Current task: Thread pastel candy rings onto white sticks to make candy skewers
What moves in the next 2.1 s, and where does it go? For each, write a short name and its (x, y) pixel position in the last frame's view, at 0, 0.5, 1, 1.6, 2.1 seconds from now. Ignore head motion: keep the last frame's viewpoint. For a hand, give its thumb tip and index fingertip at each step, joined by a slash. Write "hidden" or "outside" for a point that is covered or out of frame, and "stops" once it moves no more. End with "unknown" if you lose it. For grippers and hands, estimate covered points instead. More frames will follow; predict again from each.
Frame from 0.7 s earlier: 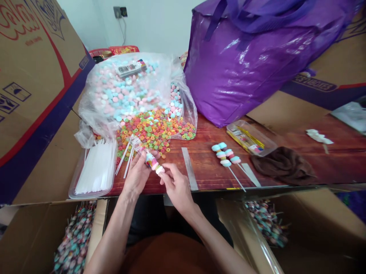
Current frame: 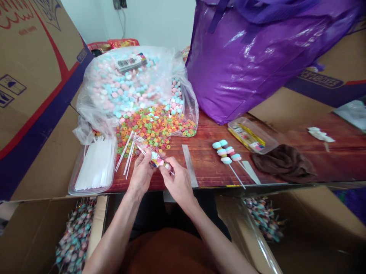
pastel candy skewer: (158, 160) (155, 159) (149, 157) (152, 154) (170, 155)
right hand: (162, 166)/(160, 165) (166, 170)/(165, 168) (165, 170)/(158, 174) (161, 165)/(156, 170) (174, 170)/(172, 172)

